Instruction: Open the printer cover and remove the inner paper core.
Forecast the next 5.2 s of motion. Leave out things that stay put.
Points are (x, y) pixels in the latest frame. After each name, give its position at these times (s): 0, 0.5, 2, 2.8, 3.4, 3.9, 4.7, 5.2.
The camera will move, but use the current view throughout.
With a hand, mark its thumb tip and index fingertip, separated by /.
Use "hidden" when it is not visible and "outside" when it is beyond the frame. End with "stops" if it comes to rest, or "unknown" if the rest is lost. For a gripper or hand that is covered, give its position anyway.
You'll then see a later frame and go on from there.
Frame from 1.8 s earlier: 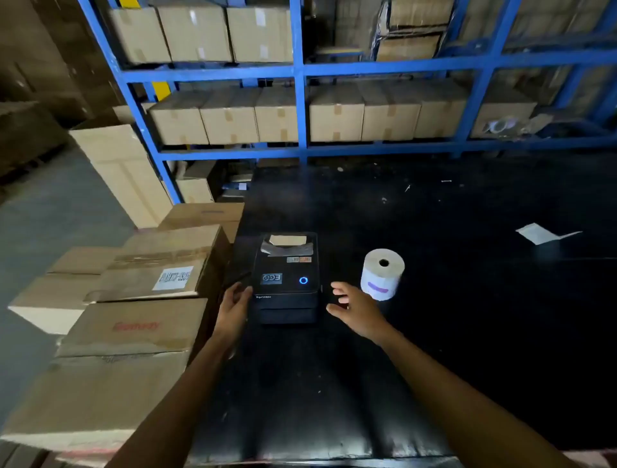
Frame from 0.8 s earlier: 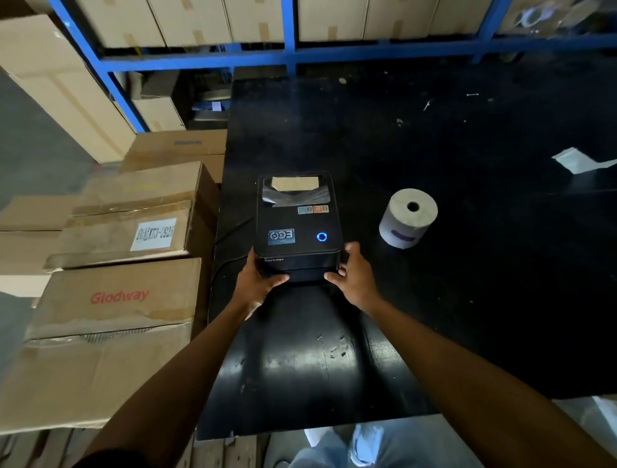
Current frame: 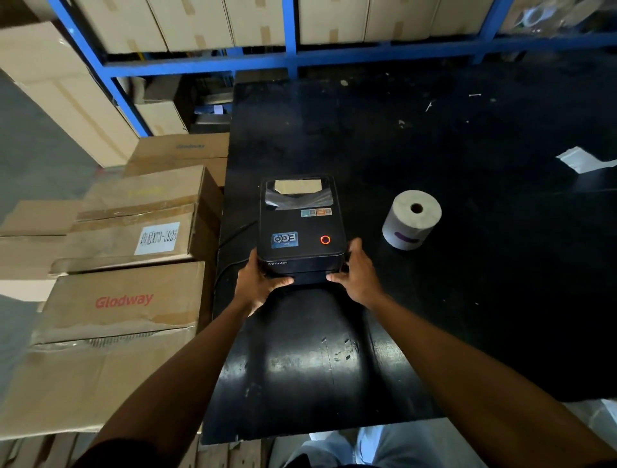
black label printer cover: (301, 223) (301, 225) (296, 168) (293, 137) stops
brown cardboard paper core: hidden hidden (300, 211) (300, 211) (300, 211) (300, 210) (318, 199) (392, 223)
black roll spindle: hidden hidden hidden (325, 207) (324, 209) (324, 208) (345, 199) (422, 223)
black spindle end disc: hidden hidden hidden (274, 210) (276, 210) (277, 209) (290, 203) (366, 221)
left hand: (293, 283)/(270, 249) (293, 281)/(275, 252) (286, 279)/(261, 230) (290, 276)/(260, 220) (274, 223)/(270, 201) (276, 219)/(271, 206) (288, 203)/(289, 195) (369, 226)/(364, 219)
right hand: (327, 278)/(343, 253) (324, 279)/(341, 249) (319, 163)/(332, 165) (330, 148)/(336, 141) (328, 216)/(327, 202) (326, 210)/(327, 201) (351, 195)/(346, 188) (425, 221)/(418, 217)

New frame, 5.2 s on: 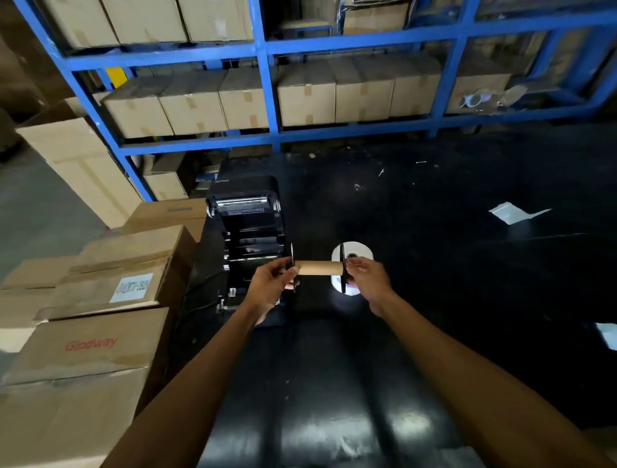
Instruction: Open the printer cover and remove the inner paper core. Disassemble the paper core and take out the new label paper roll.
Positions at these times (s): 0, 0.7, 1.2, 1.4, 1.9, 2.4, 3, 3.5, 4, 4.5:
brown cardboard paper core: (319, 268) (380, 322) (368, 321) (367, 317) (354, 309) (327, 309) (330, 308) (330, 308) (330, 313) (330, 313)
black roll spindle: (343, 268) (402, 323) (390, 321) (388, 316) (385, 306) (379, 320) (369, 334) stops
black spindle end disc: (293, 267) (324, 344) (317, 338) hidden hidden hidden hidden hidden hidden hidden
left hand: (295, 271)/(295, 265) (335, 355)/(317, 350) (332, 343)/(316, 331) (350, 330)/(341, 311) (346, 318)/(344, 307) (328, 322)/(322, 324) (339, 318)/(324, 323) (341, 318)/(324, 317) (361, 272)/(351, 257) (362, 281)/(352, 263)
right hand: (348, 266)/(343, 263) (406, 324)/(401, 323) (395, 318)/(388, 316) (390, 311)/(386, 309) (394, 299)/(390, 297) (405, 315)/(400, 315) (395, 331)/(390, 333) (395, 327)/(389, 330) (383, 296)/(379, 290) (371, 295)/(368, 279)

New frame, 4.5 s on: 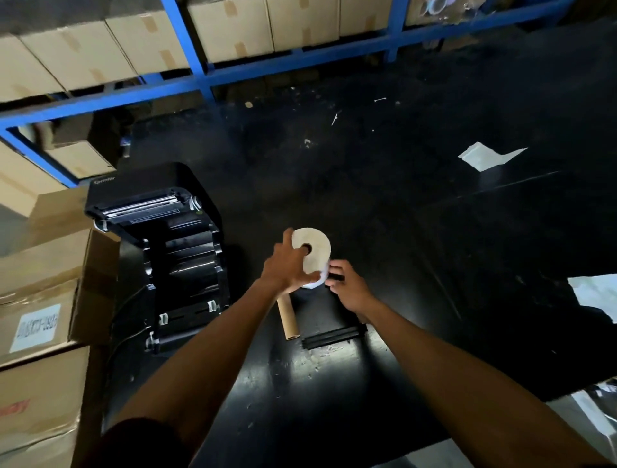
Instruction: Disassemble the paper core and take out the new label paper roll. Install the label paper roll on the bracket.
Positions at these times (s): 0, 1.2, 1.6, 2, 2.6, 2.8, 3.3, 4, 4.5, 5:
black roll spindle: (335, 337) (335, 337) (335, 337) (335, 337) (335, 337) (335, 337) (335, 337) (335, 337) (335, 332) (343, 313)
white label paper roll: (310, 257) (277, 244) (264, 251) (256, 256) (251, 253) (255, 263) (281, 291) (283, 300) (285, 293) (272, 273)
purple tape strip: hidden (281, 255) (269, 262) (262, 268) (285, 261) (299, 285) (314, 391) stops
left hand: (320, 276)/(307, 252) (269, 252)/(272, 256) (256, 256)/(255, 261) (249, 262)/(249, 264) (239, 262)/(236, 269) (246, 272)/(242, 277) (270, 309)/(272, 304) (273, 320)/(275, 316) (281, 305)/(279, 301) (263, 285)/(263, 282)
right hand: (334, 286)/(328, 268) (290, 235)/(304, 228) (271, 250)/(271, 240) (263, 253)/(266, 252) (287, 252)/(280, 250) (300, 282)/(295, 280) (312, 389)/(313, 388) (329, 372)/(326, 374) (365, 323)/(363, 319) (370, 313)/(363, 308)

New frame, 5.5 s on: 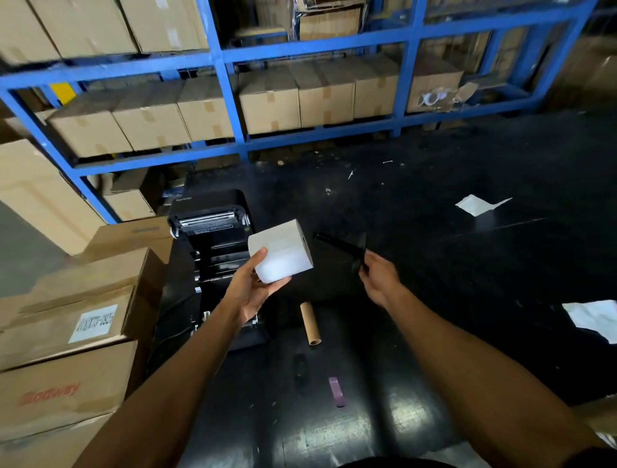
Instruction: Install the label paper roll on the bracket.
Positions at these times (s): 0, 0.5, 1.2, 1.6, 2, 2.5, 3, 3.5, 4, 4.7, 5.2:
black roll spindle: (341, 245) (323, 245) (327, 249) (277, 243) (284, 245) (303, 241) (320, 252) (331, 287) (330, 291) (313, 266) (304, 254)
black spindle end disc: (300, 366) (300, 366) (300, 366) (300, 366) (300, 366) (300, 366) (300, 366) (300, 366) (292, 359) (286, 268) (297, 248)
white label paper roll: (281, 251) (271, 249) (298, 245) (307, 246) (312, 251) (329, 250) (337, 263) (348, 296) (348, 299) (333, 271) (326, 258)
left hand: (270, 255)/(273, 254) (262, 251)/(257, 242) (294, 245)/(280, 231) (305, 246)/(283, 231) (316, 243)/(293, 234) (332, 240)/(311, 236) (312, 250)/(312, 256) (308, 361)/(290, 348) (300, 369)/(289, 355) (276, 266)/(286, 266) (295, 255)/(290, 250)
right hand: (363, 257)/(355, 251) (346, 250)/(338, 244) (322, 246)/(318, 242) (338, 240)/(326, 247) (329, 240)/(327, 250) (343, 236)/(343, 249) (358, 251)/(351, 264) (369, 283)/(359, 292) (368, 286)/(359, 296) (352, 256)/(346, 267) (342, 241)/(342, 255)

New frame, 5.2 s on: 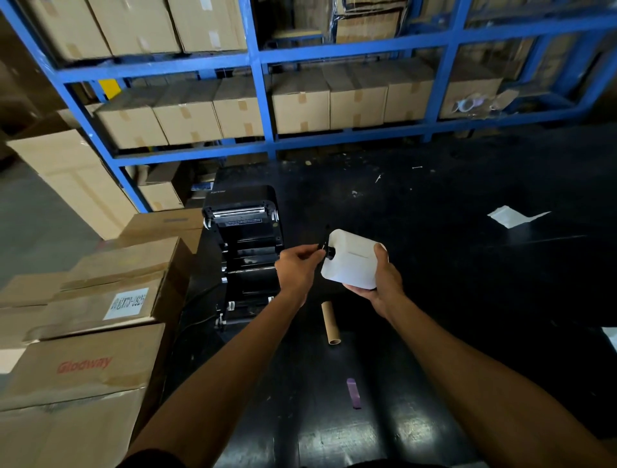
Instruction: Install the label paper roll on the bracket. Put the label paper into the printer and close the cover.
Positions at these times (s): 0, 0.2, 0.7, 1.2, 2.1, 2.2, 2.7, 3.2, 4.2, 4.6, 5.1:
black roll spindle: (331, 253) (329, 252) (322, 251) (316, 255) hidden hidden hidden hidden hidden hidden hidden
black spindle end disc: (325, 246) (323, 247) (320, 247) (315, 254) hidden hidden hidden hidden hidden hidden hidden
white label paper roll: (353, 259) (351, 256) (345, 257) (342, 256) (298, 264) (289, 267) (244, 269) (247, 267) stops
left hand: (322, 253)/(317, 248) (322, 247)/(321, 245) (314, 254)/(315, 245) (313, 255)/(313, 254) (283, 256)/(286, 269) (271, 259)/(276, 272) (233, 262)/(229, 280) (237, 267)/(235, 272) (240, 274)/(234, 274) (241, 276)/(236, 274) (240, 280)/(233, 276)
right hand: (370, 243)/(369, 257) (367, 241)/(368, 255) (361, 242)/(363, 254) (357, 243)/(359, 254) (302, 246)/(316, 248) (292, 251)/(307, 253) (251, 254)/(266, 259) (256, 261)/(270, 261) (259, 267)/(270, 263) stops

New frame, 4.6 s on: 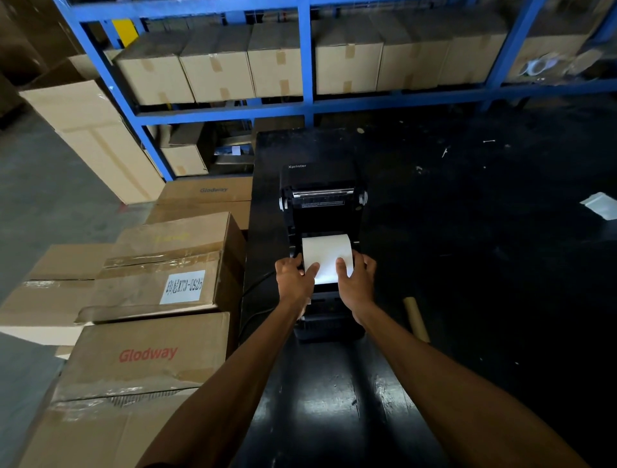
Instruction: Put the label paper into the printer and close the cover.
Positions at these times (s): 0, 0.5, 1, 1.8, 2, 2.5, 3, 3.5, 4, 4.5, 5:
left hand: (317, 266)/(306, 262) (314, 271)/(302, 264) (315, 273)/(305, 268) (318, 270)/(297, 263) (316, 274)/(293, 272) (314, 282)/(302, 278) (311, 287)/(301, 280) (303, 291)/(295, 278) (338, 309)/(341, 302) (341, 314)/(342, 302) (337, 316)/(342, 303)
right hand: (340, 259)/(348, 252) (340, 262)/(349, 253) (340, 263)/(349, 257) (345, 273)/(353, 269) (345, 277)/(354, 271) (349, 278)/(357, 277) (344, 284)/(350, 291) (347, 284)/(349, 284) (346, 287)/(348, 283) (344, 288)/(346, 286) (341, 286)/(353, 279)

